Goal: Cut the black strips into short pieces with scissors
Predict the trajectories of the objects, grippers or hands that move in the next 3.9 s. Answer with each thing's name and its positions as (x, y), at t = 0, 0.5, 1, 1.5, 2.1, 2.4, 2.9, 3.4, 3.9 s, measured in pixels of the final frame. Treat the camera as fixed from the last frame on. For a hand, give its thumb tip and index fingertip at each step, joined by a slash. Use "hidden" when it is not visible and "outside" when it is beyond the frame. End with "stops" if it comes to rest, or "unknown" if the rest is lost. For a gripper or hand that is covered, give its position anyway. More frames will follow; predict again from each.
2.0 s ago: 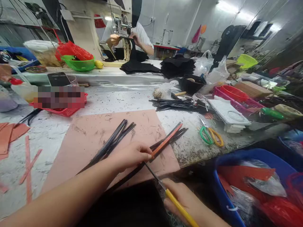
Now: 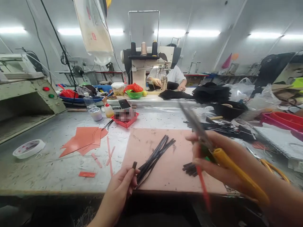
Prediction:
yellow and green handled scissors: (215, 154) (158, 152) (161, 153) (163, 152) (204, 119) (238, 99) (261, 84) (210, 110) (173, 206)
orange measuring strip: (204, 186) hidden hidden hidden (162, 150) (174, 141) (187, 129) (172, 142) (158, 158)
long black strip: (134, 168) (137, 166) (142, 166) (144, 164) (152, 164) (152, 168) (153, 166) (146, 174) (141, 182)
left hand: (137, 167)/(139, 174) (140, 169)/(147, 166) (146, 171)/(151, 164) (146, 169)/(152, 161) (145, 171)/(151, 167) (148, 171)/(154, 165) (156, 169)/(155, 171) (151, 173)/(151, 175) (149, 175)/(149, 177)
right hand: (192, 160)/(182, 144) (140, 168)/(146, 142) (144, 166)/(148, 143) (147, 165)/(150, 141) (180, 126)/(188, 110) (203, 106)/(216, 88) (219, 92)/(239, 73) (192, 113)/(198, 104) (169, 219)/(169, 219)

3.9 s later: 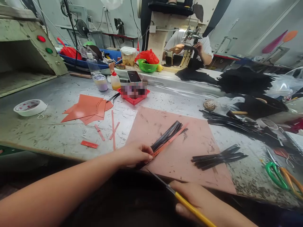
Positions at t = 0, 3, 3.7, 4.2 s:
yellow and green handled scissors: (177, 195) (136, 166) (227, 150) (228, 151)
orange measuring strip: (167, 143) (181, 146) hidden (178, 182)
long black strip: (143, 164) hidden (135, 149) (181, 153)
right hand: (173, 211)/(169, 204) (138, 168)/(129, 161) (162, 177)/(180, 118) (197, 155)/(200, 123)

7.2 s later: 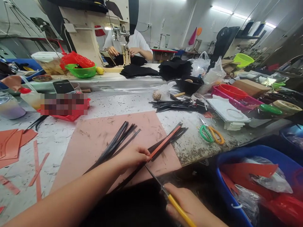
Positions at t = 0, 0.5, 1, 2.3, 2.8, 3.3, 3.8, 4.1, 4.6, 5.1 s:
yellow and green handled scissors: (169, 197) (169, 192) (169, 192) (133, 159) (127, 127) (25, 211) (3, 178) (26, 150) (20, 143) (46, 168)
orange measuring strip: (164, 143) (164, 142) (162, 142) (167, 135) (145, 140) outside outside (58, 212) (58, 210) outside
long black strip: (134, 174) (134, 173) (134, 174) hidden outside outside outside (8, 170) outside outside
left hand: (151, 159)/(150, 159) (152, 159)/(151, 159) (151, 158)/(147, 165) unknown
right hand: (164, 207)/(165, 204) (164, 200)/(162, 198) (164, 198)/(160, 195) (137, 158)/(130, 160) (114, 139)/(100, 131) outside outside outside/(16, 136) outside/(6, 127) outside/(31, 143)

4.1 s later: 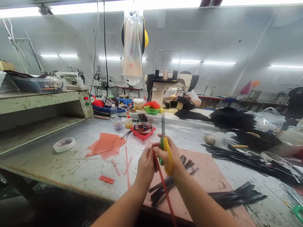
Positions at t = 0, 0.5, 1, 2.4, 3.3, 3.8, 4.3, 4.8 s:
yellow and green handled scissors: (165, 144) (172, 140) (186, 155) (205, 149) (258, 124) (214, 147) (188, 222) (186, 219)
orange measuring strip: (165, 188) (166, 186) (149, 192) (174, 161) (197, 154) (183, 169) (178, 172) (179, 174)
long black strip: (152, 150) (158, 147) (166, 158) (175, 166) (174, 181) (155, 193) (154, 192) (154, 195)
left hand: (154, 147)/(158, 151) (164, 149)/(164, 149) (170, 158)/(169, 166) (173, 173)/(178, 170) (176, 181)/(169, 186) (167, 187)/(164, 188) stops
right hand: (154, 148)/(158, 136) (160, 144)/(163, 132) (171, 157)/(175, 142) (190, 153)/(192, 137) (234, 125)/(239, 115) (204, 151)/(206, 145) outside (182, 225)/(175, 226)

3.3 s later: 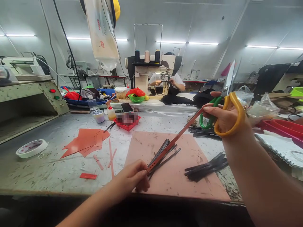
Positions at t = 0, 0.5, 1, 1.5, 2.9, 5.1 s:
yellow and green handled scissors: (226, 103) (191, 130) (166, 203) (164, 201) (131, 188) (264, 113)
orange measuring strip: (175, 139) (163, 155) (158, 158) (159, 159) (164, 156) (191, 155)
long black strip: (149, 171) (136, 184) (134, 184) (135, 186) hidden (168, 183)
left hand: (151, 170)/(147, 176) (147, 175)/(145, 177) stops
right hand: (205, 107)/(211, 95) (182, 135)/(184, 129) (161, 212)/(158, 211) (159, 209)/(155, 209) (137, 187)/(126, 184) (222, 117)/(236, 101)

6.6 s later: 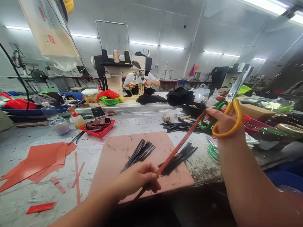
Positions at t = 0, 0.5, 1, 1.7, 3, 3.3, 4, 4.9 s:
yellow and green handled scissors: (229, 105) (213, 139) (189, 206) (188, 202) (180, 190) (179, 191) (173, 149) (112, 179)
orange measuring strip: (182, 143) (178, 156) (180, 155) (180, 155) (188, 158) (188, 158) hidden outside
long black strip: (146, 187) (151, 184) (155, 180) (157, 180) hidden hidden outside (90, 192)
left hand: (160, 177)/(156, 179) (168, 171)/(166, 171) (172, 167)/(169, 169) (172, 166)/(169, 169) unknown
right hand: (206, 110)/(217, 101) (201, 139)/(204, 136) (182, 208)/(183, 211) (183, 204)/(177, 205) (182, 189)/(171, 188) (181, 186)/(171, 192) (168, 148)/(161, 144) (88, 194)/(99, 168)

